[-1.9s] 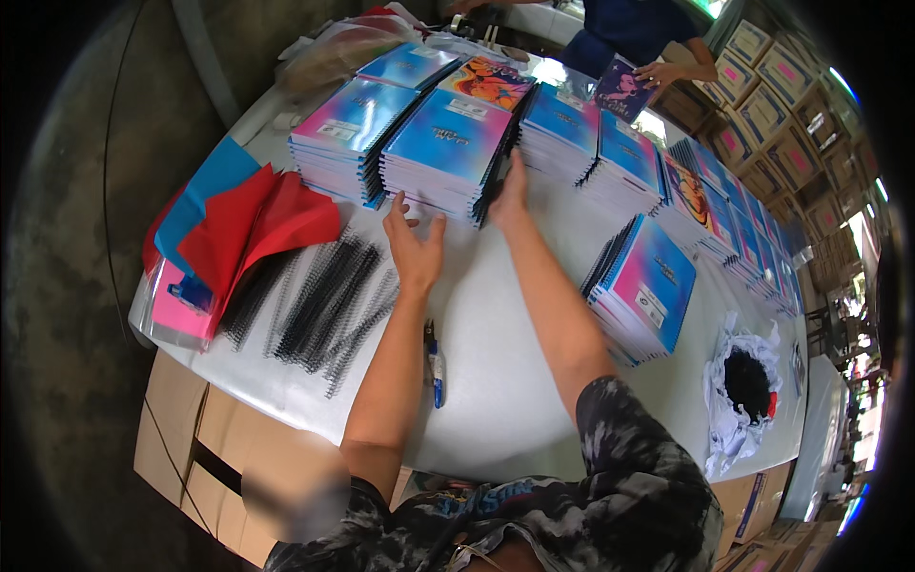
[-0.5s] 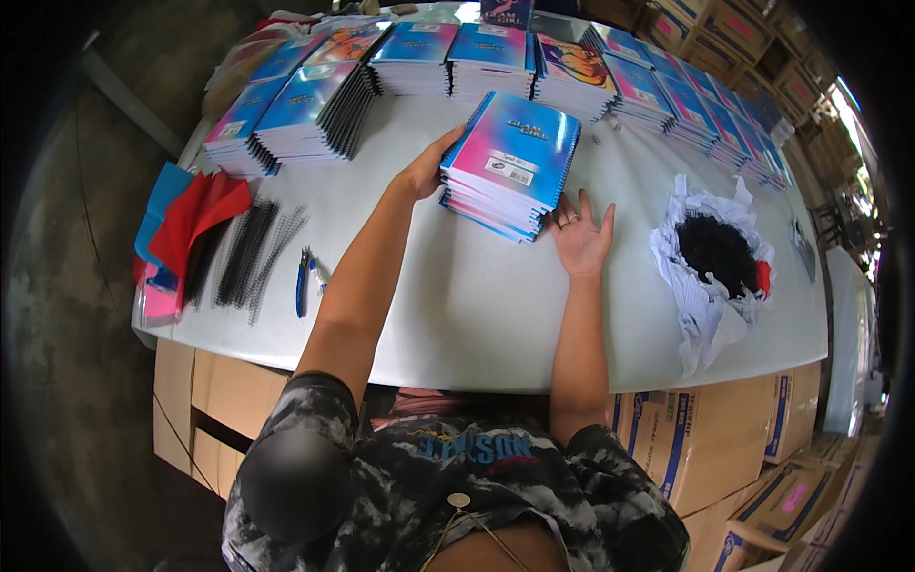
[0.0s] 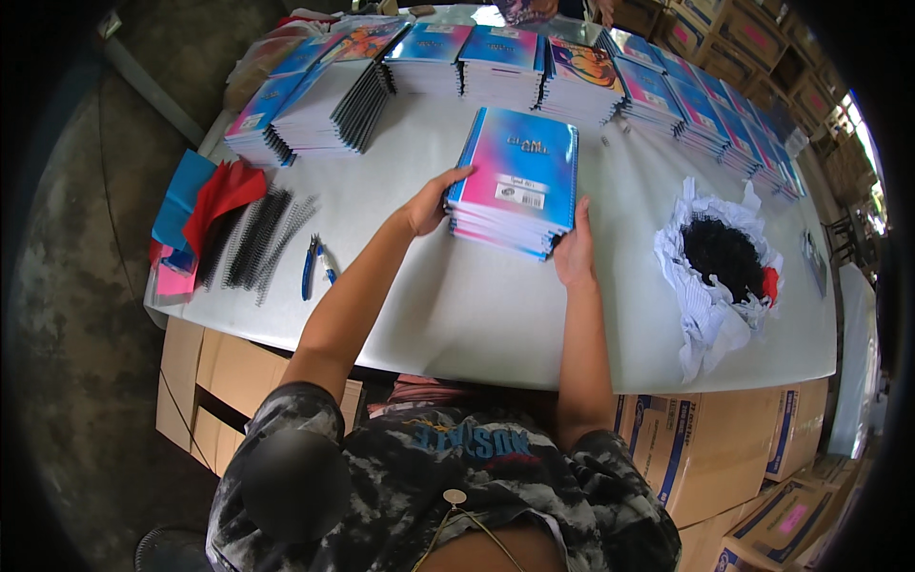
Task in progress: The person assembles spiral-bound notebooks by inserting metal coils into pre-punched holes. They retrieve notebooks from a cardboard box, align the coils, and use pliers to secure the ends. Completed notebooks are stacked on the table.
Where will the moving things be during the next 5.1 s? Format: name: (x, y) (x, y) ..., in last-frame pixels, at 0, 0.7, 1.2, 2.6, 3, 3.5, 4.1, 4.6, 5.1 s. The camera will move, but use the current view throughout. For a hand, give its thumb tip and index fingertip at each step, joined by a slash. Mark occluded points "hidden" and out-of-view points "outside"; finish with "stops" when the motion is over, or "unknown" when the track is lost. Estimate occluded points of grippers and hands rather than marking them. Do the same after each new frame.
stack of blue and pink spiral notebooks: (518, 174) (540, 356) (525, 353) (484, 359) (485, 366) (491, 348) (513, 253) (510, 260) (508, 267)
left hand: (472, 166)/(481, 175) (487, 358)/(480, 316) (471, 336)/(470, 298) (375, 329)/(445, 313) (344, 376)/(423, 298) (354, 315)/(421, 248) (406, 193)/(456, 184) (391, 219)/(446, 204) (407, 248)/(438, 207)
right hand: (587, 200)/(559, 189) (577, 418)/(554, 397) (539, 433)/(563, 378) (581, 383)/(538, 337) (591, 404)/(558, 337) (586, 385)/(597, 283) (617, 261)/(611, 212) (577, 329)/(614, 224) (583, 325)/(609, 248)

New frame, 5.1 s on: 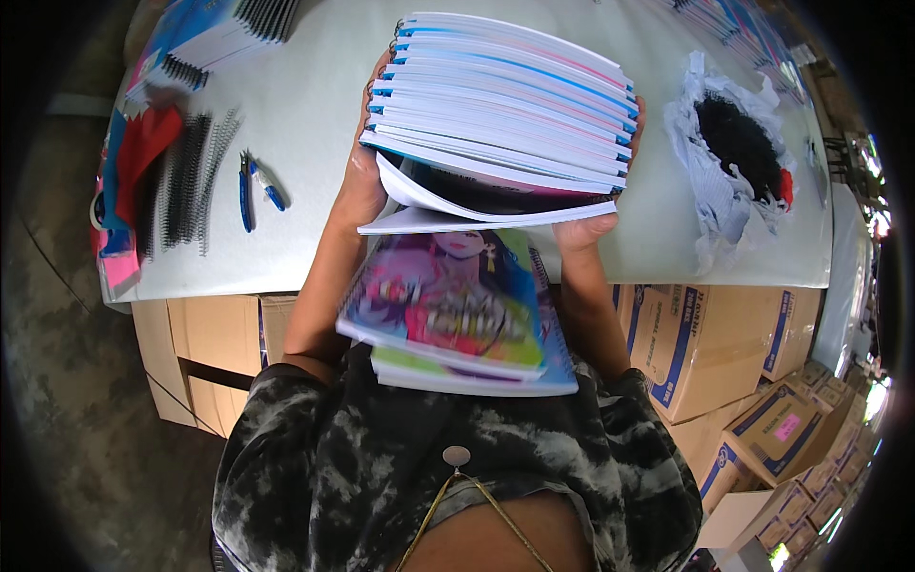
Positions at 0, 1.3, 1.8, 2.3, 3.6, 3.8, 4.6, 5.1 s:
stack of blue and pink spiral notebooks: (497, 143) (483, 141) (488, 133) (489, 133) (461, 61) outside outside outside
left hand: (350, 140)/(387, 78) (356, 283)/(393, 245) (376, 188)/(357, 189) (419, 266)/(417, 239) (396, 64)/(344, 4) outside (407, 79)/(383, 50) (412, 82)/(384, 49)
right hand: (607, 220)/(624, 118) (578, 182)/(602, 98) (594, 200)/(614, 91) (537, 205)/(596, 114) (510, 81)/(498, 49) outside outside (412, 61)/(430, 26)

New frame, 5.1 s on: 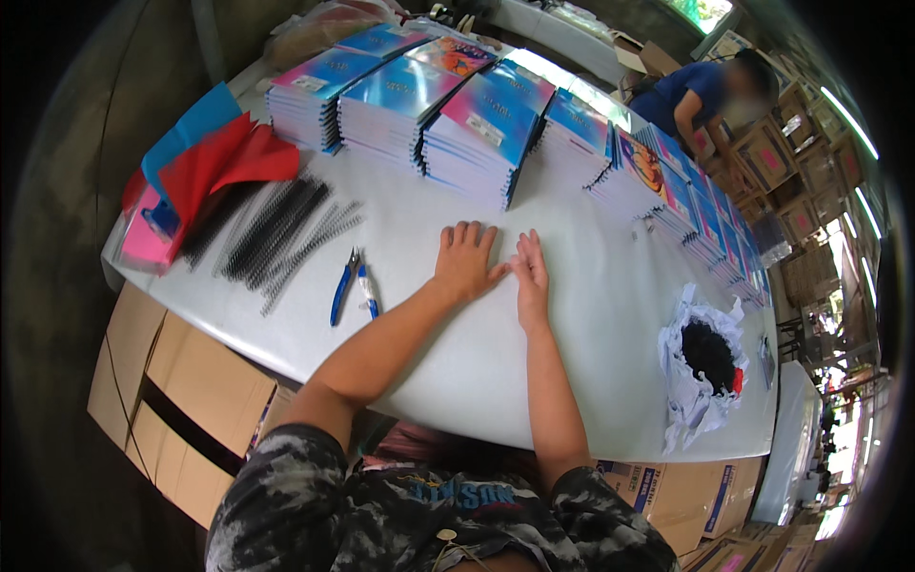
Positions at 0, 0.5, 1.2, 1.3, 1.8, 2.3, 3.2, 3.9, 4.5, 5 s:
plain brown cardboard box: (189, 418) (189, 418) (189, 418) (189, 418) (189, 418) (189, 418) (189, 418) (189, 418) (225, 456) (225, 460)
left hand: (501, 268)/(492, 230) (486, 334)/(480, 291) (268, 459)/(230, 448) (270, 447)/(233, 438) (566, 350)/(588, 332) (589, 327)/(603, 311) (562, 343)/(577, 317) (288, 433)/(266, 402) (246, 463)/(232, 460) (244, 367)/(209, 345)
right hand: (515, 255)/(532, 229) (487, 278)/(489, 236) (488, 276)/(486, 246) (504, 299)/(503, 270) (627, 403)/(651, 386) (641, 407)/(663, 400) (655, 418)/(659, 415) (609, 445)/(597, 433) (626, 425)/(623, 413) (627, 421)/(634, 412)

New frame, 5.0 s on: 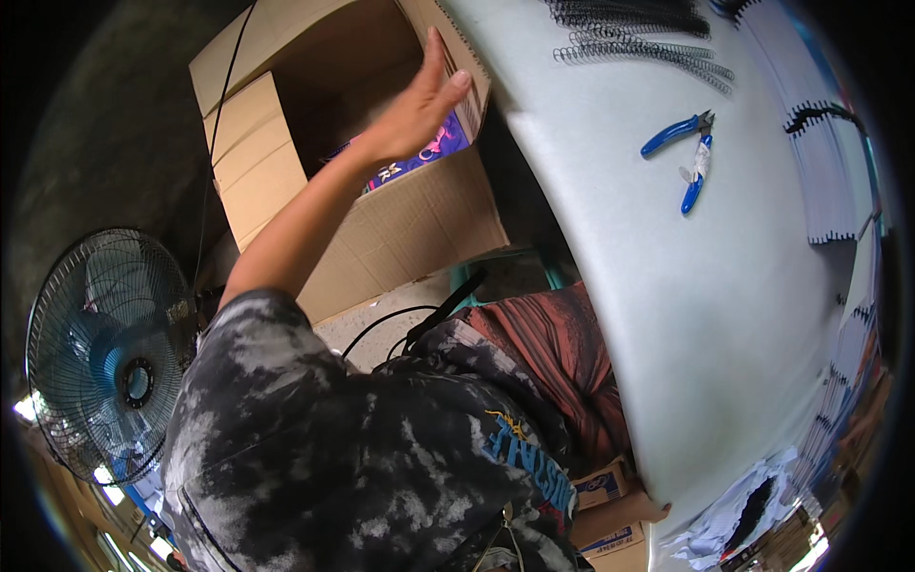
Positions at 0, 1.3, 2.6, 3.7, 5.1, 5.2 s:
plain brown cardboard box: (343, 157) (348, 148) (346, 124) (348, 141) hidden hidden
stack of colorful unbound notebooks: (365, 174) (365, 174) (344, 191) (321, 189) (774, 273) (773, 266)
left hand: (467, 78)/(431, 33) (236, 132)/(184, 157) (367, 180)/(356, 181) (321, 177)/(316, 177) (779, 193)/(769, 206) (779, 186)/(768, 197)
right hand: (676, 482)/(682, 479) (476, 66)/(438, 54) (443, 11)/outside (434, 3)/outside (783, 335)/(772, 301) (782, 332)/(770, 295)

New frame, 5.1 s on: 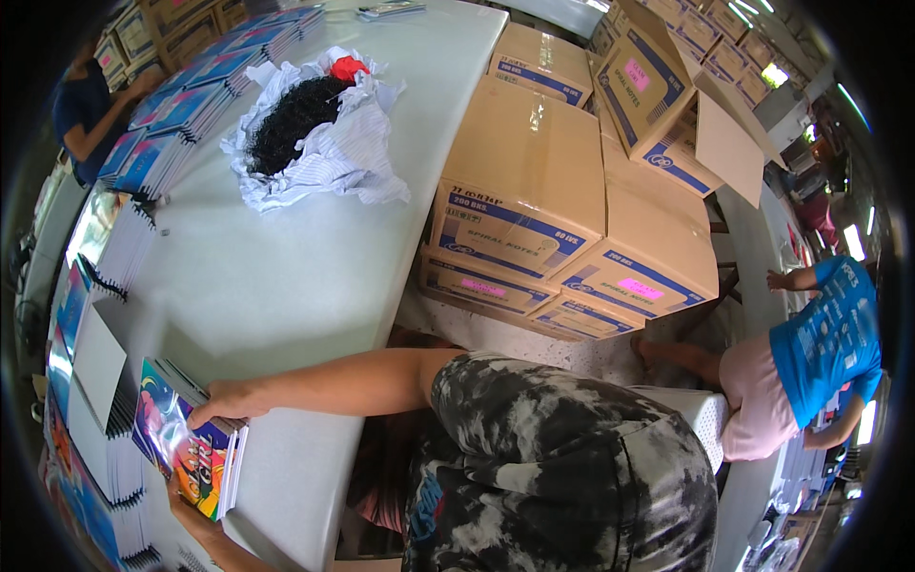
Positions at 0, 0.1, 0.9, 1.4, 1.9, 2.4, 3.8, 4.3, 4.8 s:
left hand: (170, 475)/(178, 460) (167, 474)/(176, 459) (171, 453)/(173, 440) (164, 483)/(164, 464) (165, 483)/(170, 457) (171, 468)/(165, 464) outside outside outside
right hand: (190, 426)/(196, 429) (191, 425)/(196, 428) (184, 422)/(184, 423) (187, 424)/(186, 427) (192, 418)/(192, 427) (201, 406)/(199, 406) (218, 414)/(203, 394) (226, 437)/(216, 429) (224, 430)/(213, 425)

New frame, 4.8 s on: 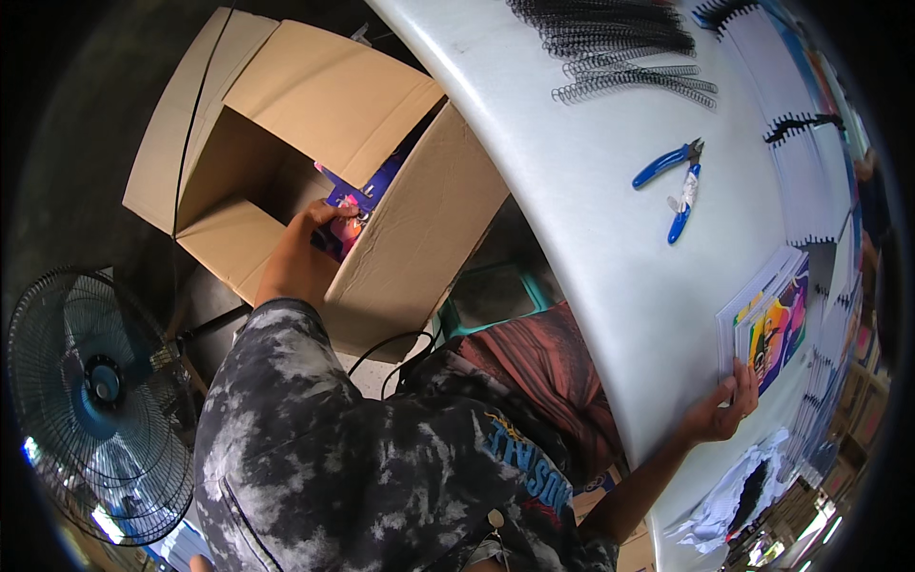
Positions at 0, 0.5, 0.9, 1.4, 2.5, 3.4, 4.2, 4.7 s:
stack of colorful unbound notebooks: (343, 222) (339, 218) (337, 218) (335, 219) (314, 187) (268, 152) (232, 62) (565, 131)
left hand: (354, 212)/(345, 216) (354, 212)/(349, 211) (354, 214)/(340, 215) (354, 214)/(347, 213) (321, 188)/(309, 162) (271, 120)/(249, 137) (208, 58)/(194, 72) (464, 29)/(488, 5)
right hand: (736, 380)/(745, 369) (733, 380)/(739, 364) (730, 378)/(737, 364) (730, 376)/(736, 361) (694, 436)/(698, 422) (665, 431)/(672, 419) (658, 424)/(672, 409) (634, 406)/(686, 312)

